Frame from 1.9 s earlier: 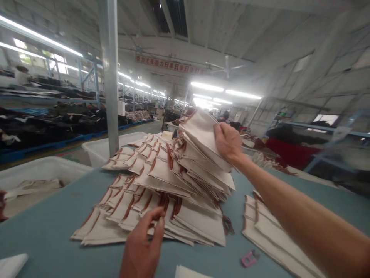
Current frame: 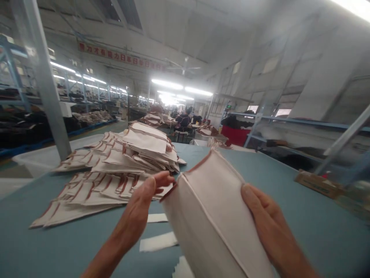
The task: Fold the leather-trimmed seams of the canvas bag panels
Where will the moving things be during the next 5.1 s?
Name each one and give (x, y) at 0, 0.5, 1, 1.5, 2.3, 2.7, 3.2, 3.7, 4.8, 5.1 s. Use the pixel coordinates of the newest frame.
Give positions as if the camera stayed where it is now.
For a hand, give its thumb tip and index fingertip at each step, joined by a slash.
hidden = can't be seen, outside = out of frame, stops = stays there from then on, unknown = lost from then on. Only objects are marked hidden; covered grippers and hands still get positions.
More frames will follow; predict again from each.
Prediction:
canvas bag with brown leather trim: (214, 220) outside outside outside outside outside outside outside outside outside
left hand: (152, 177)/(169, 176) outside outside outside outside outside outside outside outside outside
right hand: (240, 188)/(231, 205) outside outside outside outside outside outside outside outside outside

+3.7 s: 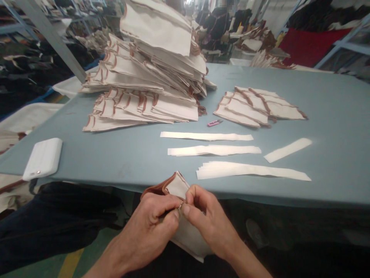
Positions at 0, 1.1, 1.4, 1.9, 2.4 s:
canvas bag with brown leather trim: (180, 219) (172, 227) (170, 227) (169, 234) (170, 237)
left hand: (179, 211)/(183, 231) (164, 219)/(160, 241) (164, 214)/(152, 236) (160, 220)/(142, 233) (161, 204)/(153, 216)
right hand: (183, 207)/(190, 212) (170, 214)/(166, 222) (169, 209)/(171, 216) (173, 206)/(171, 219) (167, 194)/(172, 201)

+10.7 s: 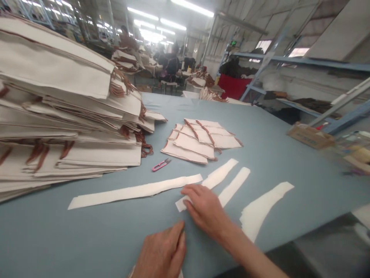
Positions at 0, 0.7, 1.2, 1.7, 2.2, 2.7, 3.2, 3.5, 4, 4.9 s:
canvas bag with brown leather trim: (107, 253) (90, 270) outside outside outside outside outside outside outside outside
long stack of white strips: (138, 192) (137, 192) (149, 219) (151, 223) (144, 229) (136, 239) (136, 241) (137, 241) (127, 250) (132, 247)
medium stack of white strips: (213, 180) (213, 188) stops
left hand: (178, 236)/(186, 232) (90, 204)/(97, 195) (90, 266)/(104, 247) outside outside outside outside outside outside outside
right hand: (188, 198)/(182, 194) (153, 199)/(152, 186) (153, 209)/(152, 209) (96, 260)/(83, 260) outside outside outside outside outside outside

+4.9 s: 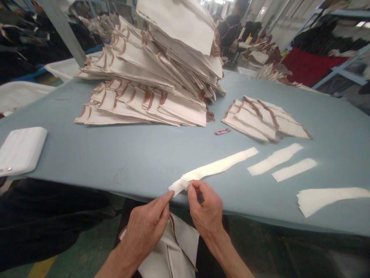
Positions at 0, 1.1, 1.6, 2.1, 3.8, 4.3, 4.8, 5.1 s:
canvas bag with brown leather trim: (171, 247) (181, 233) (183, 225) (188, 221) (203, 275) (186, 265) (188, 277) (176, 277)
long stack of white strips: (215, 168) (212, 168) (205, 170) (202, 170) (218, 171) stops
single white strip: (213, 167) (222, 165) (236, 150) (263, 133) (206, 247) (196, 247) (212, 249) (187, 259)
left hand: (165, 204)/(173, 193) (178, 199)/(182, 182) (175, 197)/(181, 181) (174, 198)/(179, 183) (214, 235)/(208, 248) (219, 260)/(218, 270) (167, 230)/(169, 259) (169, 266)/outside
right hand: (192, 186)/(187, 187) (209, 174)/(204, 177) (272, 121)/(269, 125) (309, 104)/(301, 109) unknown

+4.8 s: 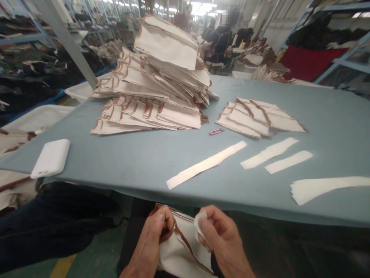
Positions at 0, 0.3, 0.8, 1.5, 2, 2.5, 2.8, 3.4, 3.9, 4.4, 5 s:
canvas bag with brown leather trim: (180, 243) (173, 249) (158, 245) (173, 242) (173, 225) (174, 234) (175, 233) (172, 246) (163, 257) (167, 249) (166, 247)
single white strip: (200, 224) (182, 236) (184, 251) (188, 226) (190, 222) (191, 220) (188, 219) (180, 242) (182, 261) (178, 260) (177, 263)
left hand: (163, 208)/(166, 233) (166, 239)/(155, 251) (164, 222)/(170, 231) (175, 214)/(180, 229) (177, 209)/(175, 228) (178, 214)/(180, 226) (175, 219)/(179, 228) (169, 226)/(169, 234) (169, 232)/(182, 241) (161, 234)/(168, 241) (163, 236)/(167, 247)
right hand: (199, 215)/(198, 224) (180, 230)/(181, 242) (181, 241)/(184, 257) (181, 219)/(191, 229) (180, 216)/(192, 221) (181, 216)/(188, 222) (178, 216)/(185, 223) (172, 219)/(180, 226) (187, 241)/(169, 203) (179, 229)/(179, 231) (182, 232)/(181, 237)

